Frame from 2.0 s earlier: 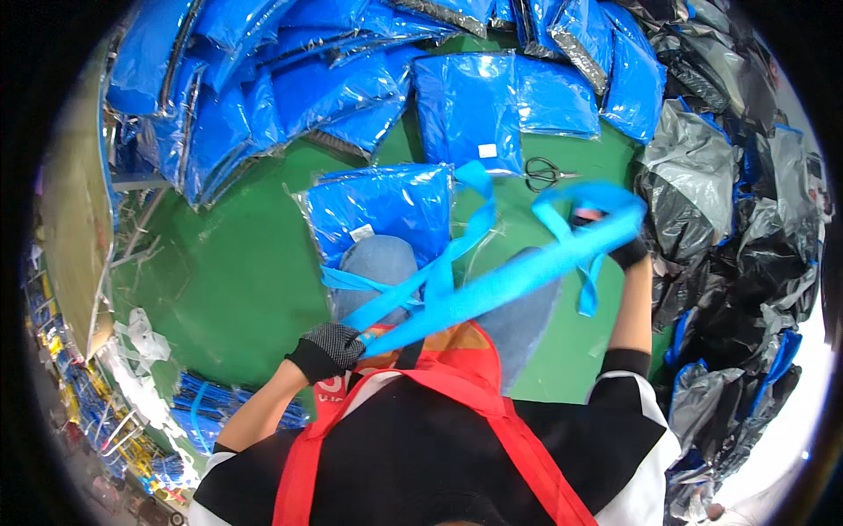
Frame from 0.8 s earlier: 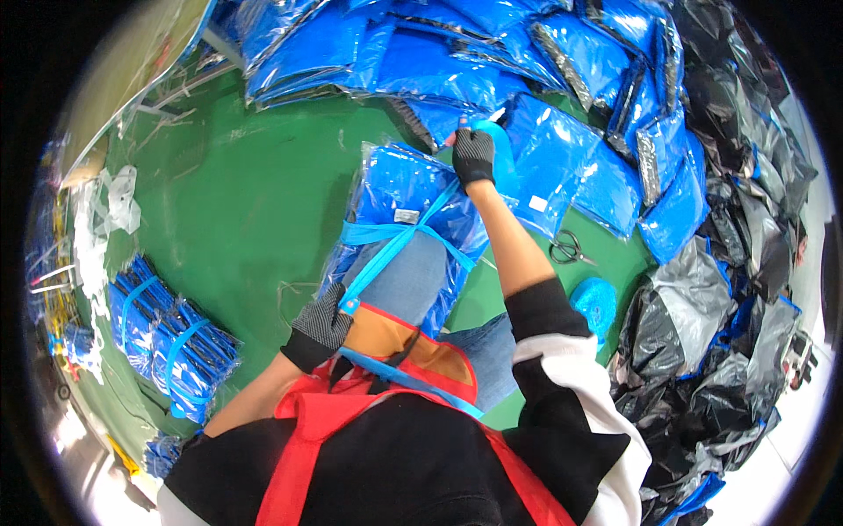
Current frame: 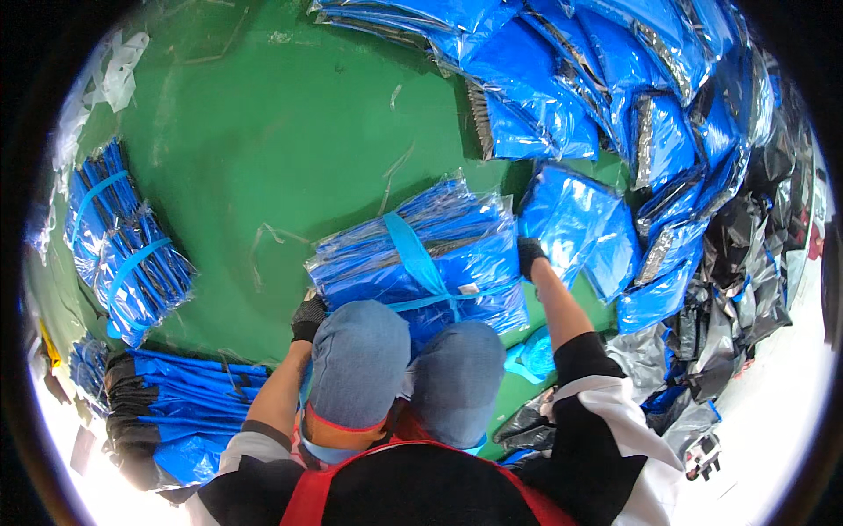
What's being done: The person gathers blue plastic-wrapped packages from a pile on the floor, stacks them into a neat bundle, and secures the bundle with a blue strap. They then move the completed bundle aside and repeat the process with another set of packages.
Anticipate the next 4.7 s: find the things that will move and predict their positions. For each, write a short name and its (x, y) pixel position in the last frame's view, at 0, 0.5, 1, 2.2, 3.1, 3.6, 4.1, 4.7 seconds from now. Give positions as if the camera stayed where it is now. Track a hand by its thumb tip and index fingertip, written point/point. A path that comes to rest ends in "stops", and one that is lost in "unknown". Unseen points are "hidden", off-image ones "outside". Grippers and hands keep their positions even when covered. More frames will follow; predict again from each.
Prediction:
bundle of blue wrapped packages: (419, 263) (411, 262) (418, 255) (380, 246) (391, 213) stops
blue strap length: (428, 276) (403, 261) (414, 264) (389, 250) (378, 355) (376, 348) (361, 333) (313, 258)
left hand: (328, 302)/(321, 295) (327, 295)/(320, 296) (327, 284)/(323, 288) (270, 303)/(269, 294) (240, 227)/(249, 230) (250, 266)/(260, 284) (288, 244)/(298, 249) (286, 261)/(295, 256)
right hand: (513, 228)/(510, 237) (507, 220)/(508, 235) (502, 219)/(502, 232) (454, 303)/(473, 272) (483, 253)/(489, 243) (488, 278)/(497, 259) (338, 188)/(348, 198) (273, 237)/(284, 231)

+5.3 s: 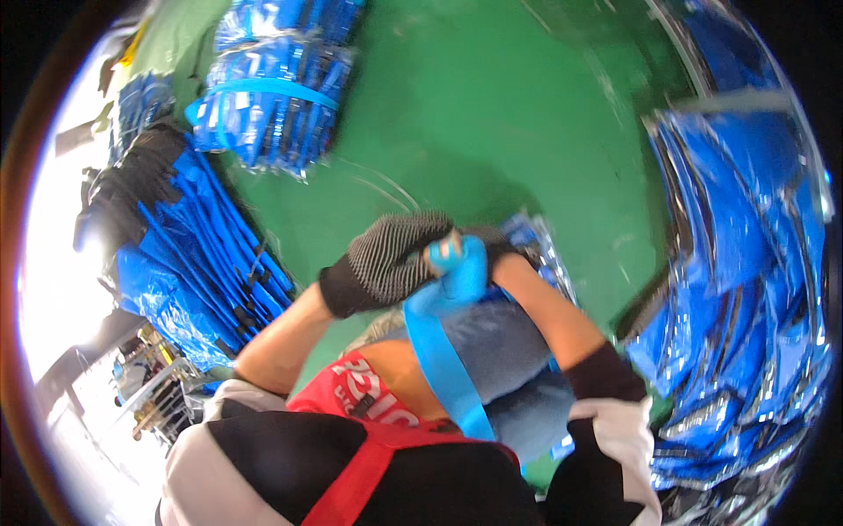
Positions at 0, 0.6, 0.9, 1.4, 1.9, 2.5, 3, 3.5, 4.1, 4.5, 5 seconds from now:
blue strap length: (445, 289) (468, 310) (462, 320) (439, 285) (456, 302) (471, 245) (435, 257) (444, 291) (454, 298) (462, 289) (464, 276)
left hand: (420, 236)/(430, 225) (455, 232)/(463, 244) (458, 239)/(462, 238) (471, 199)/(474, 216) (485, 210)/(470, 213) (461, 234)/(466, 223) (424, 207)/(424, 210) (420, 280)/(420, 290) (460, 257)/(474, 237) (469, 247)/(480, 235) (463, 223)/(483, 212)
right hand: (444, 259)/(447, 246) (458, 264)/(452, 248) (480, 287)/(481, 269) (442, 276)/(446, 277) (476, 285)/(477, 287) (462, 227)/(471, 227) (465, 256)/(466, 253) (473, 236)/(470, 234) (478, 271)/(476, 263) (487, 238)/(493, 227) (494, 248)/(495, 242)

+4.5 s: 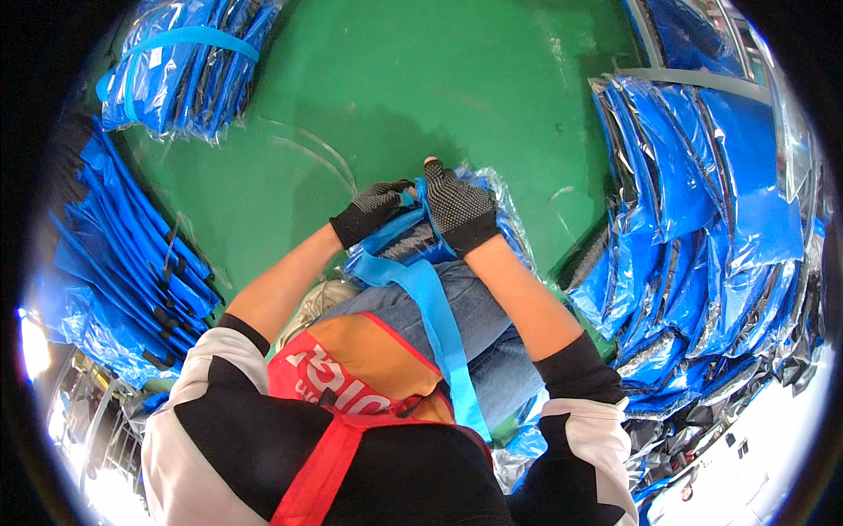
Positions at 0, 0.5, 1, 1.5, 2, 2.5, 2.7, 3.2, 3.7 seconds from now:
blue strap length: (402, 250) (405, 235) (398, 226) (396, 230) (404, 229) (393, 300) (403, 268) (507, 310) (486, 278)
black-handled scissors: hidden hidden hidden hidden hidden hidden hidden (522, 455) (486, 386)
left hand: (407, 203)/(415, 190) (402, 177)/(424, 164) (399, 193)/(401, 191) (396, 170)/(400, 177) (394, 144)/(401, 143) (416, 149)/(406, 141) (414, 153)/(401, 142) (443, 290)/(456, 267) (280, 201)/(296, 181)
right hand: (429, 192)/(434, 180) (438, 202)/(438, 196) (437, 207)/(432, 197) (437, 211)/(432, 203) (421, 226)/(423, 220) (387, 229)/(392, 231) (430, 265)/(441, 248) (545, 372)/(544, 361) (498, 392)/(502, 394)

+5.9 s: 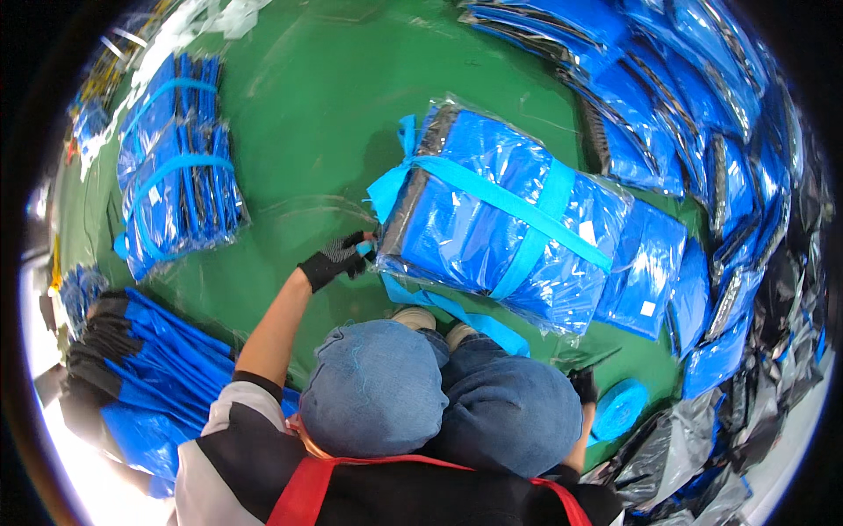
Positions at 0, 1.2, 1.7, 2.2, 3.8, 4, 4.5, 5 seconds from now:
bundle of blue wrapped packages: (501, 221) (501, 221) (492, 210) (310, 185) (252, 99) stops
blue strap length: (507, 204) (496, 200) (493, 191) (296, 168) (250, 82) stops
roll of blue strap: (618, 408) (407, 317) (369, 307) (369, 307) (672, 440) (672, 440) (713, 445) (678, 403)
black-handled scissors: (593, 366) (438, 279) (613, 254) (417, 156) (609, 422) (636, 351) (719, 446) (772, 470)
left hand: (367, 240)/(371, 230) (361, 316)/(365, 306) (391, 190)/(390, 178) (221, 243)/(233, 242) outside outside (424, 3)/(426, 12) (534, 87)/(533, 92)
right hand: (575, 375)/(581, 368) (466, 293)/(460, 286) (601, 264)/(595, 254) (402, 153)/(409, 144) (606, 416)/(612, 421) (625, 364)/(644, 363) (725, 438)/(721, 436) unknown

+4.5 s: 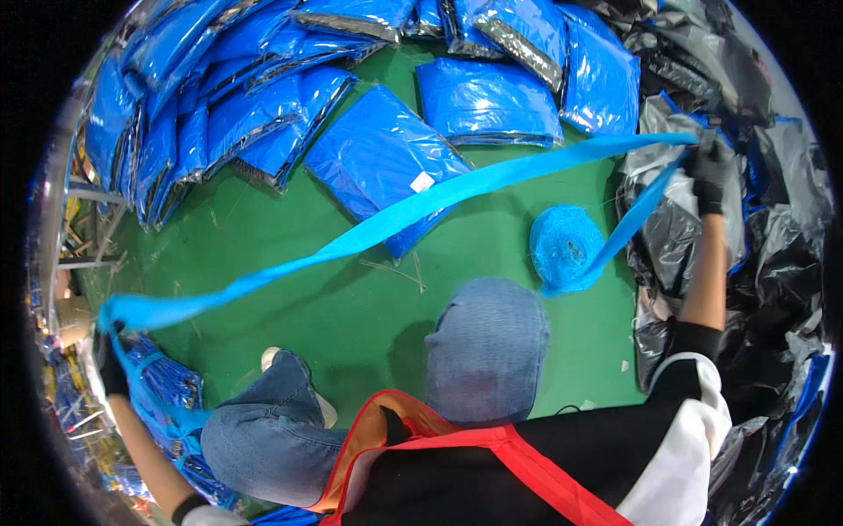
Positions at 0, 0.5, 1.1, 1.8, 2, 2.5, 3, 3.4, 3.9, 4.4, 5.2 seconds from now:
roll of blue strap: (568, 249) (423, 294) (312, 292) (561, 240) (559, 230) stops
black-handled scissors: (705, 147) hidden hidden (678, 195) (629, 162) (499, 104) stops
blue plastic-wrapped package: (389, 164) (389, 164) (389, 164) (389, 164) (389, 164) (388, 165) (288, 188) (314, 280) (301, 264) (290, 187) (290, 187)
blue plastic-wrapped package: (296, 131) (296, 131) (296, 131) (296, 131) (296, 131) (296, 131) (296, 131) (296, 131) (296, 131) (274, 148) (305, 268)
left hand: (115, 323)/(122, 314) (177, 248)/(186, 242) (148, 286)/(146, 277) (183, 318)/(182, 304) (215, 267)/(212, 250) (335, 230)/(325, 213) (310, 264)/(307, 259) (286, 318)/(285, 309) (305, 277)/(282, 255) (255, 244)/(264, 229) (257, 289)/(269, 287)

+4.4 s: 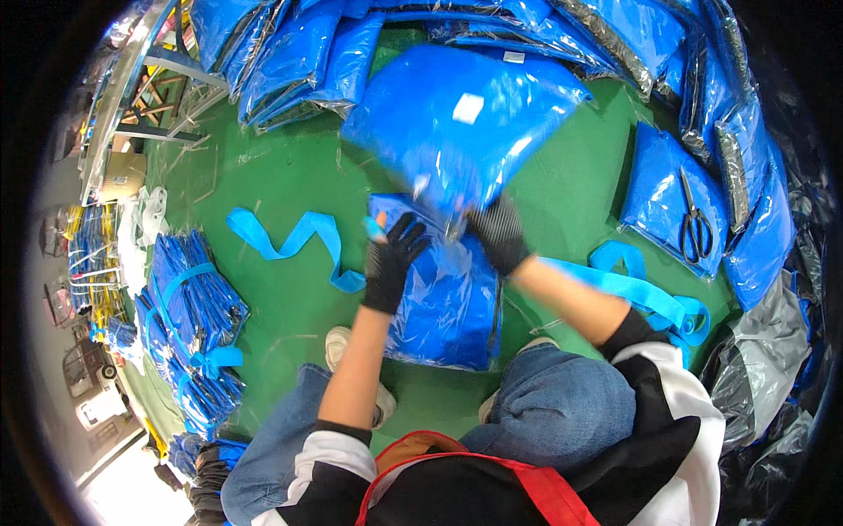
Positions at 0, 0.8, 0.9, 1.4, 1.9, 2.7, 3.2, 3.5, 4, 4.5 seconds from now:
black-handled scissors: (693, 220) (693, 220) (693, 220) (693, 220) (693, 220) (686, 210) (677, 239) (671, 257) (660, 286) (660, 286)
blue plastic-wrapped package: (461, 125) (433, 279) (431, 280) (454, 265) (461, 248) (507, 287) stops
blue plastic-wrapped package: (514, 63) (514, 63) (514, 63) (514, 63) (514, 63) (496, 104) (529, 96) (573, 144) (545, 179) (543, 198)
blue plastic-wrapped package: (674, 200) (674, 200) (674, 200) (674, 200) (674, 200) (674, 200) (669, 203) (671, 202) (606, 212) (609, 204)
left hand: (391, 230)/(405, 210) (364, 269)/(373, 262) (367, 273)/(376, 271) (453, 253)/(459, 194) (448, 256)/(454, 203) (426, 105)/(406, 92) (454, 76)/(445, 95) (476, 114)/(476, 130) (545, 127)/(537, 142) (605, 132)/(577, 136)
right hand: (455, 209)/(470, 189) (462, 307)/(512, 264) (464, 307)/(517, 262) (458, 364)/(438, 309) (453, 358)/(455, 300) (671, 231)/(702, 210) (674, 256)/(704, 254) (686, 222)/(675, 224) (641, 268)/(634, 256) (655, 235)/(630, 236)

